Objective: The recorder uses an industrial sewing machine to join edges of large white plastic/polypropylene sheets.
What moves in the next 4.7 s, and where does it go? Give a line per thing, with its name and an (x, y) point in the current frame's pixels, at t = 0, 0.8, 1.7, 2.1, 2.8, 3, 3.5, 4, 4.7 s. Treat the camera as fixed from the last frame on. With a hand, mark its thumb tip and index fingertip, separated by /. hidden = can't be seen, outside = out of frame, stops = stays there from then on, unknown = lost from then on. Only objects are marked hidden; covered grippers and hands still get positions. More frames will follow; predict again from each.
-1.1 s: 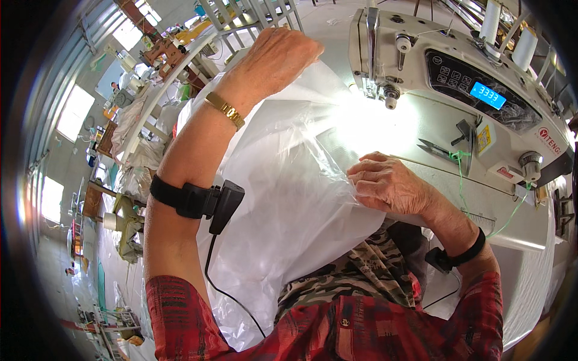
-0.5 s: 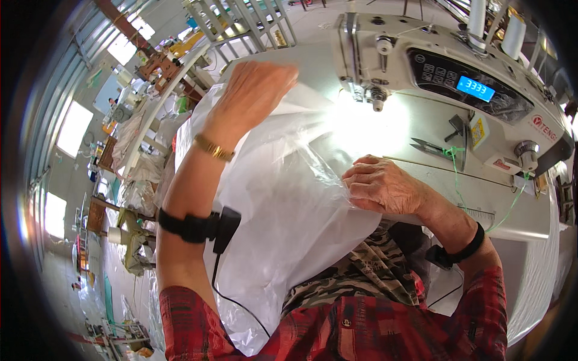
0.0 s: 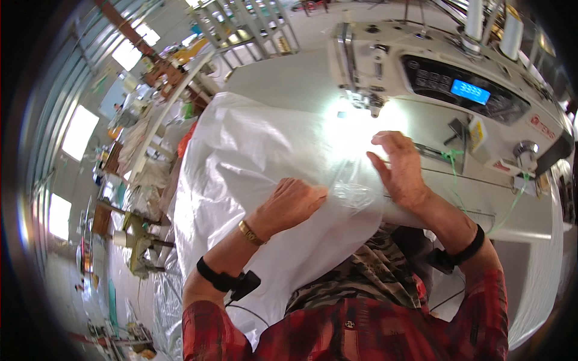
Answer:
large white woven plastic sheet: (257, 185) (254, 190) (241, 192) (241, 193) (243, 198) (243, 196) (237, 203) (219, 224) (187, 262)
black thread snips with green cord: (431, 153) (431, 153) (431, 153) (408, 149) (369, 145) (355, 140) (394, 146) (403, 143) (403, 140)
left hand: (324, 198)/(316, 199) (373, 136)/(352, 132) (320, 126)/(317, 122) (321, 144)/(321, 139) (327, 151)/(325, 150) (328, 151)/(326, 150) (326, 153)/(324, 152) (286, 262)/(281, 259) (115, 289)/(116, 267)
right hand: (371, 156)/(376, 142) (368, 176)/(361, 165) (365, 172)/(365, 168) (414, 151)/(416, 144) (367, 151)/(373, 138) (358, 147)/(359, 133) (385, 151)/(396, 143) (400, 146)/(407, 140) (402, 143)/(410, 138)

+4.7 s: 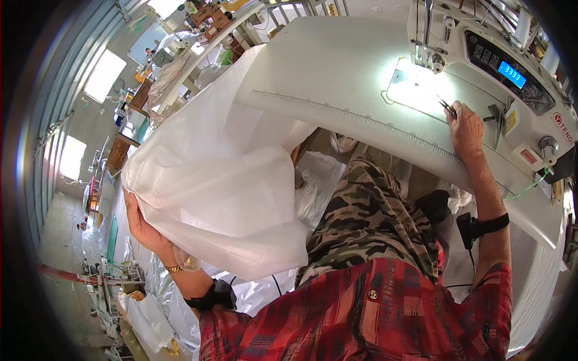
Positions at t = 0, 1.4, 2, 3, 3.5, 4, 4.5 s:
large white woven plastic sheet: (221, 176) (265, 186) (246, 207) (269, 213) (278, 191) (265, 153) (289, 154)
black thread snips with green cord: (449, 108) (453, 107) (455, 106) (449, 109) (449, 111) (449, 104) (385, 164)
left hand: (129, 196)/(136, 172) (225, 223)/(222, 222) (152, 178)/(157, 177) (280, 79)/(266, 49) (270, 86)/(264, 74) (319, 168)/(331, 162) (353, 257)/(371, 255)
right hand: (447, 112)/(454, 110) (448, 108)/(457, 103) (448, 106)/(456, 106) (445, 110)/(453, 109) (443, 112)/(452, 112) (445, 106)/(452, 108) (381, 166)/(391, 162)

